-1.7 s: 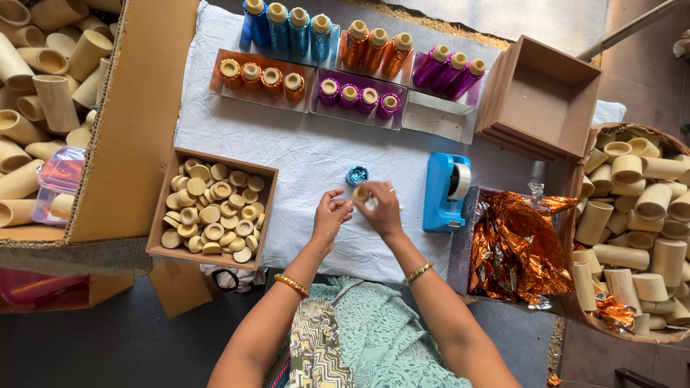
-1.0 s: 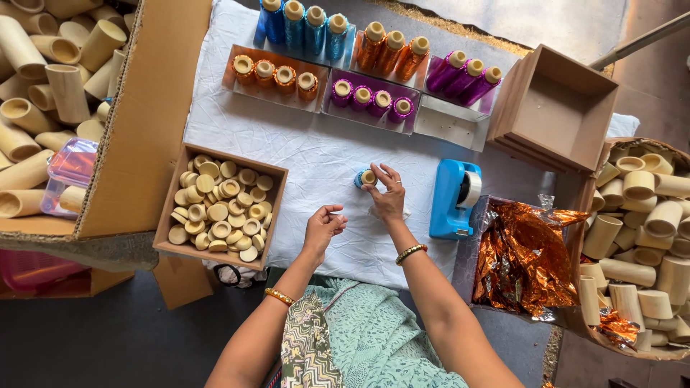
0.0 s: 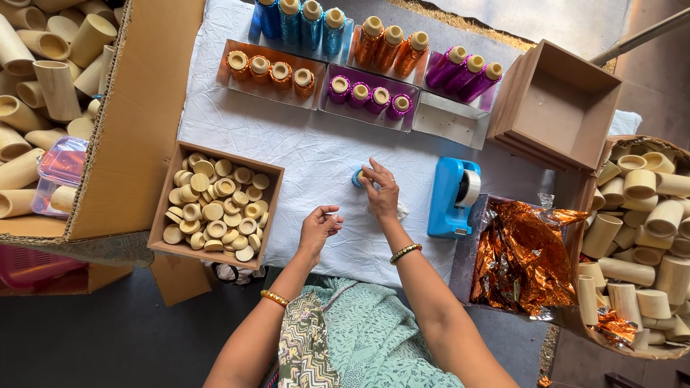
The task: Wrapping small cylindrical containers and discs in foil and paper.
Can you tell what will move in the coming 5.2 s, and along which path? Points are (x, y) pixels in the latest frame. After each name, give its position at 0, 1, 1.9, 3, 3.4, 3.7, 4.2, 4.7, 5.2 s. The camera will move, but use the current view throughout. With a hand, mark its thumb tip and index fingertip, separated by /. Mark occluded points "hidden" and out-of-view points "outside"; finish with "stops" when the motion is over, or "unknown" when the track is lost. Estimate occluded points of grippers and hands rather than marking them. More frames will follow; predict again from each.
blue foil-wrapped short container: (359, 178) (432, 119) (436, 112) (431, 102) stops
small wooden disc lid: (364, 176) (443, 119) (442, 111) (436, 99) stops
small white wiping cloth: (401, 211) (401, 211) (401, 211) (386, 203) (325, 193) (335, 180) stops
left hand: (336, 216)/(338, 210) (325, 216)/(327, 211) (325, 215)/(328, 213) (326, 213)/(328, 213) (319, 188)/(331, 193) (336, 200)/(328, 160) (318, 199)/(320, 189) (334, 213)/(334, 203) (339, 215)/(338, 205)
right hand: (361, 178)/(363, 166) (431, 127)/(442, 106) (433, 124)/(440, 99) (384, 207)/(376, 198) (321, 226)/(319, 208) (404, 215)/(406, 203) (609, 233)/(614, 224) (578, 199)/(589, 185) (569, 189)/(578, 184)

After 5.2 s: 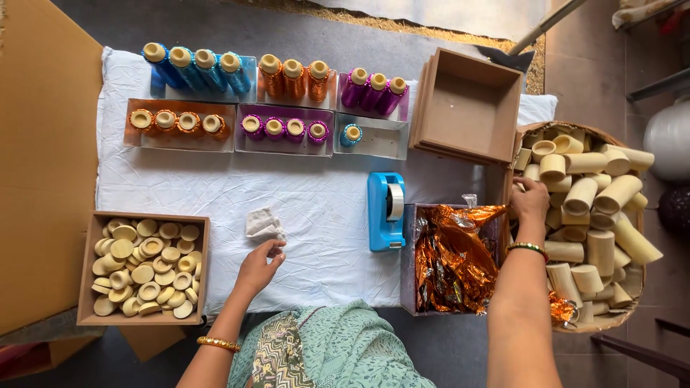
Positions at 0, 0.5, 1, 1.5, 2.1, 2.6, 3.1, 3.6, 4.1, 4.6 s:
small white wiping cloth: (264, 225) (264, 225) (270, 234) (252, 233) (242, 231) (253, 237) (263, 261) (266, 248) (251, 248) (251, 252)
plain wooden cylindrical container: (521, 188) (529, 192) (399, 220) (309, 228) (278, 237) (290, 242) (301, 241) (301, 237) (282, 239) (275, 240)
left hand: (284, 256)/(283, 245) (271, 248)/(270, 238) (296, 238)/(296, 212) (259, 235)/(262, 222) (243, 215)/(260, 207) (262, 230)/(258, 214) (274, 243)/(275, 229) (293, 257)/(295, 250) (279, 236)/(281, 225) (268, 238)/(268, 230)
right hand: (510, 185)/(517, 179) (526, 191)/(549, 185) (410, 217)/(406, 195) (303, 239)/(313, 219) (273, 253)/(277, 227) (275, 242)/(283, 229) (308, 223)/(298, 232) (298, 223)/(288, 230) (283, 226)/(283, 224) (275, 228)/(281, 228)

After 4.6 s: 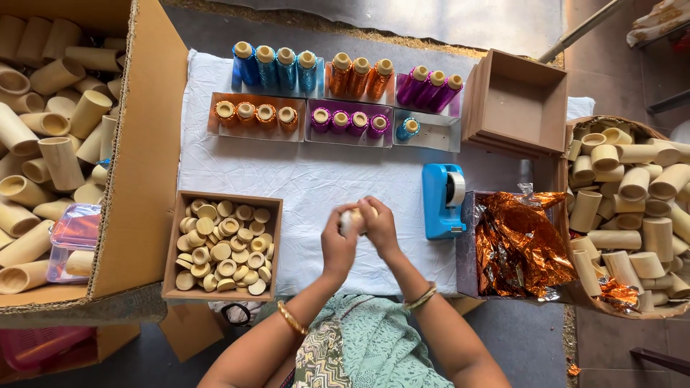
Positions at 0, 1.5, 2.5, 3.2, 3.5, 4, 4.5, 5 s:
small white wiping cloth: (348, 221) (332, 197) (360, 206) (337, 217) (357, 208) (357, 220) (353, 222) (339, 216)
left hand: (353, 214)/(351, 209) (336, 205)/(325, 177) (350, 231)/(358, 197) (342, 228)/(336, 212) (350, 213)/(348, 203) (365, 216)/(361, 214) (361, 220)/(350, 213) (358, 222)/(355, 217)
right hand: (360, 205)/(361, 208) (368, 208)/(365, 205) (359, 221)/(360, 222) (353, 229)/(368, 204) (352, 228)/(365, 198) (371, 212)/(370, 205) (369, 197)/(357, 207) (365, 200)/(355, 211)

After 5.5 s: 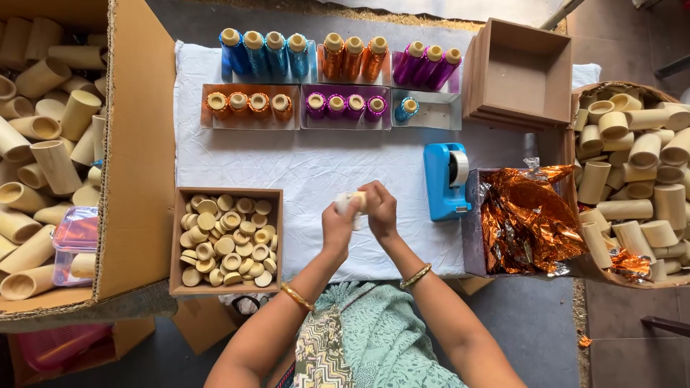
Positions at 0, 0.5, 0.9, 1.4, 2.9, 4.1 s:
small white wiping cloth: (345, 205) (354, 212) (346, 211) (342, 209) hidden (333, 218)
left hand: (354, 199)/(355, 201) (368, 214)/(356, 204) (369, 217)/(357, 206) (351, 204)/(352, 207) (342, 214)/(353, 183) (322, 213)/(334, 214)
right hand: (362, 193)/(360, 193) (365, 186)/(355, 200) (363, 190)/(356, 205) (362, 188)/(355, 197) (353, 199)/(354, 208) (332, 215)/(326, 204)

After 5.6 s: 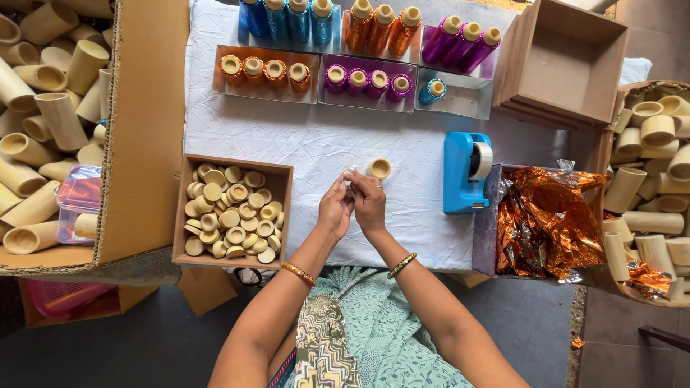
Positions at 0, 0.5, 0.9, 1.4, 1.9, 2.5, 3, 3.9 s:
small white wiping cloth: (349, 181) (370, 187) (354, 189) (353, 194) (360, 198) (357, 193) (372, 190) (371, 183)
small wooden disc lid: (347, 185) (350, 183) (350, 182) (351, 185) (352, 187) (352, 183) (355, 193) (364, 184)
left hand: (343, 183)/(349, 171) (343, 191)/(342, 179) (344, 189)/(348, 177) (345, 191)/(349, 179) (345, 195)/(345, 182) (347, 191)/(350, 174) (357, 193)/(353, 185) (365, 182)/(362, 181)
right hand: (353, 185)/(346, 175) (375, 185)/(374, 176) (358, 199)/(353, 187) (356, 201)/(353, 191) (363, 210)/(356, 197) (357, 209)/(351, 201) (368, 195)/(374, 182) (368, 188)/(367, 171)

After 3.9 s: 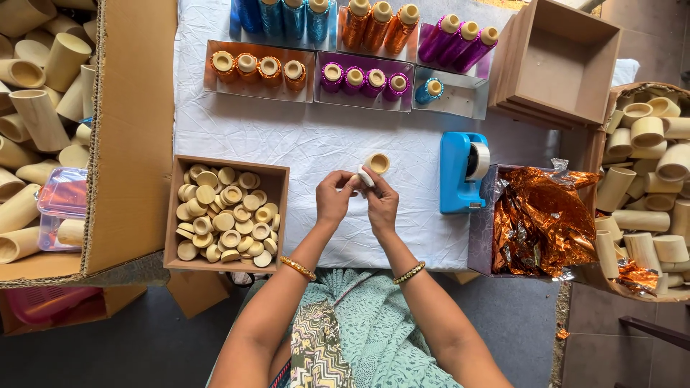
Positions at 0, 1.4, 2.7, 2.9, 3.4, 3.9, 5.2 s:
small white wiping cloth: (365, 180) (411, 175) (341, 140) (311, 174) (317, 136) (406, 136) (355, 250)
plain wooden cylindrical container: (377, 164) (377, 164) (276, 167) (276, 165) (267, 172) (311, 193) (326, 167)
small wooden disc lid: (359, 181) (348, 171) (268, 198) (267, 195) (263, 201) (302, 213) (314, 185)
left hand: (360, 179)/(357, 178) (364, 171)/(359, 160) (293, 186)/(269, 163) (292, 184)/(267, 162) (286, 189)/(262, 170) (321, 205)/(305, 185) (333, 182)/(319, 161)
right hand: (362, 185)/(361, 168) (408, 178)/(411, 173) (353, 147)/(344, 132) (319, 183)/(311, 179) (316, 152)/(309, 145) (413, 144)/(409, 127) (369, 258)/(355, 254)

